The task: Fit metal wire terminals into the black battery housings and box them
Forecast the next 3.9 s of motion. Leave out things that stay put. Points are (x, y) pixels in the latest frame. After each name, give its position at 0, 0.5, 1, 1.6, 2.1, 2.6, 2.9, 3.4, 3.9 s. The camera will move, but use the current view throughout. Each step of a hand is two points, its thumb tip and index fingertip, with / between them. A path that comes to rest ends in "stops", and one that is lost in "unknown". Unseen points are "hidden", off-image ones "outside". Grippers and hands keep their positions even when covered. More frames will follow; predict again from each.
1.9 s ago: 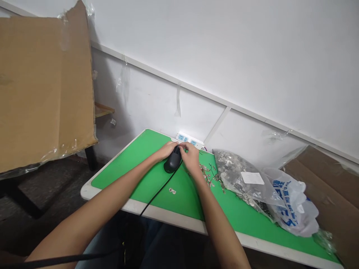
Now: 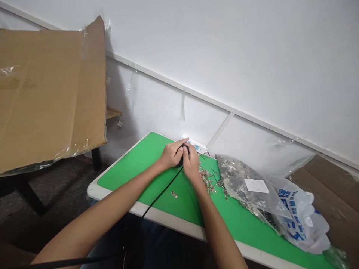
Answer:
left hand: (182, 148)/(188, 140) (184, 151)/(190, 141) (185, 152)/(191, 142) (185, 151)/(192, 141) (185, 151)/(192, 144) (185, 153)/(191, 148) stops
right hand: (185, 148)/(180, 144) (187, 150)/(182, 147) (187, 150)/(183, 148) (188, 150)/(183, 147) (188, 155)/(186, 148) (188, 153)/(185, 148) stops

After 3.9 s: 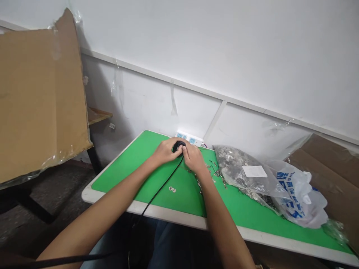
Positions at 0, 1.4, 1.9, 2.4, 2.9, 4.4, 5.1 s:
black battery housing: (178, 146) (185, 154) (182, 150) (190, 143) (184, 141) (191, 142) (196, 155)
left hand: (181, 146)/(184, 141) (180, 150)/(184, 143) (178, 144)/(186, 134) (188, 157)/(187, 133) (185, 148)/(185, 128) (189, 158)/(187, 131) (188, 153)/(192, 137)
right hand: (183, 147)/(178, 141) (190, 141)/(185, 143) (193, 140)/(189, 133) (198, 139)/(199, 134) (184, 145)/(189, 133) (208, 137)/(204, 136) (203, 137)/(191, 135)

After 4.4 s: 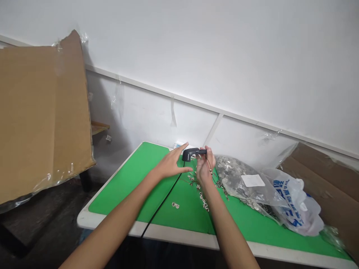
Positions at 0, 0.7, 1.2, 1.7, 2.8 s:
black battery housing: (193, 154) (198, 167) (195, 167) (190, 168) (186, 152)
left hand: (192, 170)/(190, 143) (191, 166)/(195, 150) (185, 162)/(189, 153) (185, 163)/(191, 150) (180, 152)/(181, 150)
right hand: (210, 148)/(205, 147) (205, 149)/(193, 147) (198, 150)/(185, 154) (199, 149)/(192, 148) (199, 148)/(195, 147)

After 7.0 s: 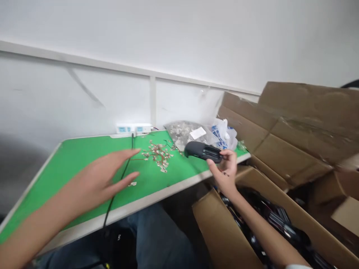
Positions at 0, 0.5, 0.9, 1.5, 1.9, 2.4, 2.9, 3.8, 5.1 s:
black battery housing: (203, 152) (133, 138) (137, 147) (129, 147) (128, 147) (128, 146) (131, 147) (120, 141) (136, 148)
red wire with metal terminal: hidden hidden hidden hidden (142, 164) (143, 165) (144, 165) (140, 137) (140, 146)
right hand: (210, 159)/(220, 154) (138, 154)/(140, 132) (145, 145)/(145, 129) (146, 164)/(144, 163) (150, 161)/(147, 161) (153, 162)/(147, 162) (153, 163)/(151, 164) (146, 139)/(144, 140) (141, 145)/(140, 148)

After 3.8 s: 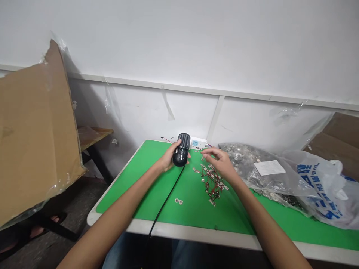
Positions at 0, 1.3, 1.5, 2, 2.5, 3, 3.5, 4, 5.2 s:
black battery housing: (181, 149) (191, 160) (191, 160) (191, 161) (195, 158) (199, 156) (199, 161) stops
red wire with metal terminal: (198, 151) (196, 160) (196, 160) (195, 161) (198, 158) hidden hidden hidden hidden
left hand: (182, 139)/(189, 149) (190, 153)/(199, 161) (190, 153)/(198, 161) (191, 155)/(198, 162) (197, 156)/(198, 155) (203, 170)/(199, 149) (202, 170)/(199, 155) (202, 172)/(198, 157) (202, 170)/(196, 155)
right hand: (203, 154)/(201, 155) (197, 160)/(195, 161) (198, 159)/(196, 160) (197, 162)/(194, 163) (199, 159)/(197, 160) (201, 157)/(201, 155) (199, 160)/(200, 160) (200, 160)/(201, 161) (197, 158)/(199, 161)

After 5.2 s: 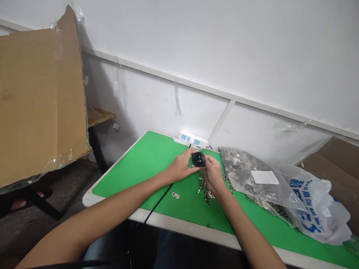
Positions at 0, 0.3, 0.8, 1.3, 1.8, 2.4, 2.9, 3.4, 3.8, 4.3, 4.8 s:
left hand: (202, 168)/(199, 153) (201, 170)/(198, 157) (201, 169)/(197, 155) (199, 169)/(198, 154) (198, 169)/(196, 157) (197, 170)/(197, 157) (199, 164)/(195, 150) (199, 166)/(198, 153) (199, 167)/(197, 156) (203, 175)/(201, 162) (207, 166)/(200, 158)
right hand: (200, 156)/(201, 159) (199, 158)/(201, 160) (199, 158)/(200, 160) (201, 156)/(200, 159) (198, 158)/(198, 160) (200, 157)/(199, 160) (201, 156)/(207, 150) (202, 154)/(204, 150) (199, 155)/(194, 156) (206, 150)/(200, 160) (206, 152)/(199, 156)

